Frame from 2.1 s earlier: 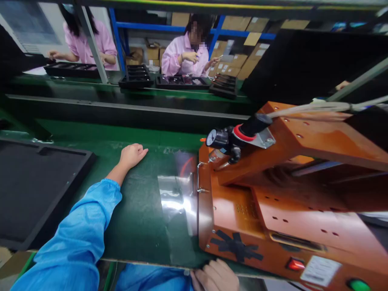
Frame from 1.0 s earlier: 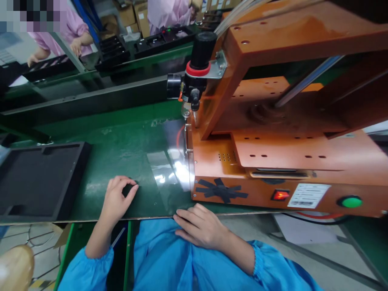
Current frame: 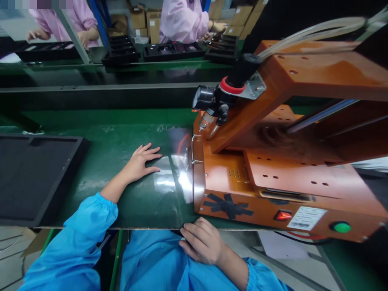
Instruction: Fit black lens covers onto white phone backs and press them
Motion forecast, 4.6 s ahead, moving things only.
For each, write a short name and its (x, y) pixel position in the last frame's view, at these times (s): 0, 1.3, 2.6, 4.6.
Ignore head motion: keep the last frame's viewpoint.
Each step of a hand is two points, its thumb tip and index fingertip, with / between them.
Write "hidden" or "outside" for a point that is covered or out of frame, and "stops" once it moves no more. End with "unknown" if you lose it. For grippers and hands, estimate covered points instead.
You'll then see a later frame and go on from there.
clear plastic film sheet: (165, 184) (163, 181) (165, 182) (161, 175)
left hand: (159, 169)/(162, 156) (154, 157)/(157, 156) (156, 158)/(154, 157) (150, 154)/(148, 150)
right hand: (182, 241)/(181, 231) (181, 236)/(179, 230) (183, 233)/(182, 233) (201, 234)/(206, 233)

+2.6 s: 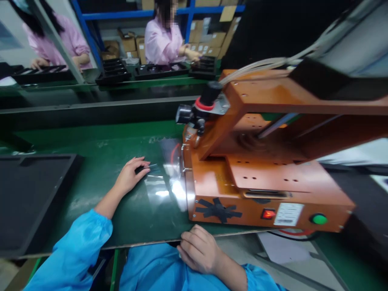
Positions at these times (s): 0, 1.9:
clear plastic film sheet: (159, 192) (154, 186)
left hand: (149, 169)/(148, 169) (143, 166)/(142, 162)
right hand: (180, 245)/(179, 245) (196, 242)/(201, 241)

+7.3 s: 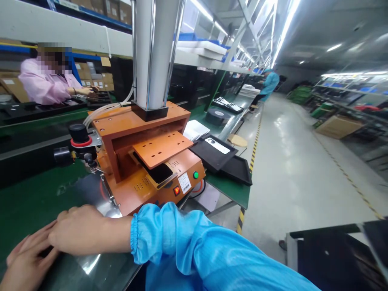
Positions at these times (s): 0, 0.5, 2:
clear plastic film sheet: (91, 263) (98, 259) (100, 263)
left hand: (59, 241)/(61, 241) (73, 245)/(73, 229) (89, 256)/(81, 229)
right hand: (63, 240)/(64, 241) (64, 236)/(69, 238) outside

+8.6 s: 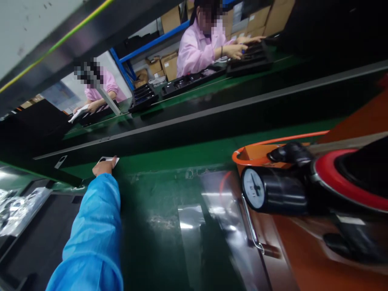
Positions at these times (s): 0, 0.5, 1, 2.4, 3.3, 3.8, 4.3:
white phone back with black lens cover: (108, 160) (118, 157) (154, 240) (182, 289) (182, 290) (182, 287) (182, 286)
left hand: (118, 155)/(108, 162) (123, 164)/(116, 163) (144, 251)/(149, 230) (138, 290)/(140, 281) outside outside outside

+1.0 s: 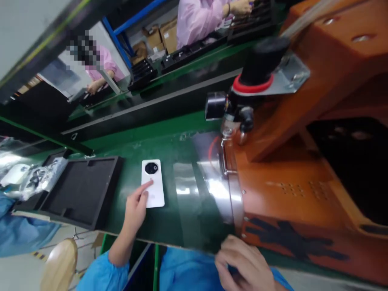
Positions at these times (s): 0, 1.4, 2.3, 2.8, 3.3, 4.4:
white phone back with black lens cover: (153, 184) (172, 207) stops
left hand: (146, 189)/(149, 178) (143, 208)/(144, 204) (170, 234)/(165, 214) stops
right hand: (224, 256)/(220, 264) (167, 188)/(168, 192) (168, 190)/(169, 194) stops

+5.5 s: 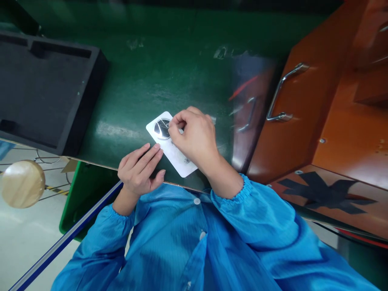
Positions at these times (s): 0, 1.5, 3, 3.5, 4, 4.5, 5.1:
white phone back with black lens cover: (173, 144) hidden hidden outside outside hidden hidden
left hand: (163, 169)/(166, 150) (182, 170)/(193, 145) (258, 123)/(262, 100) (320, 172)/(311, 96) (285, 157)/(296, 83) (127, 72)/(130, 73) (177, 122)/(171, 139)

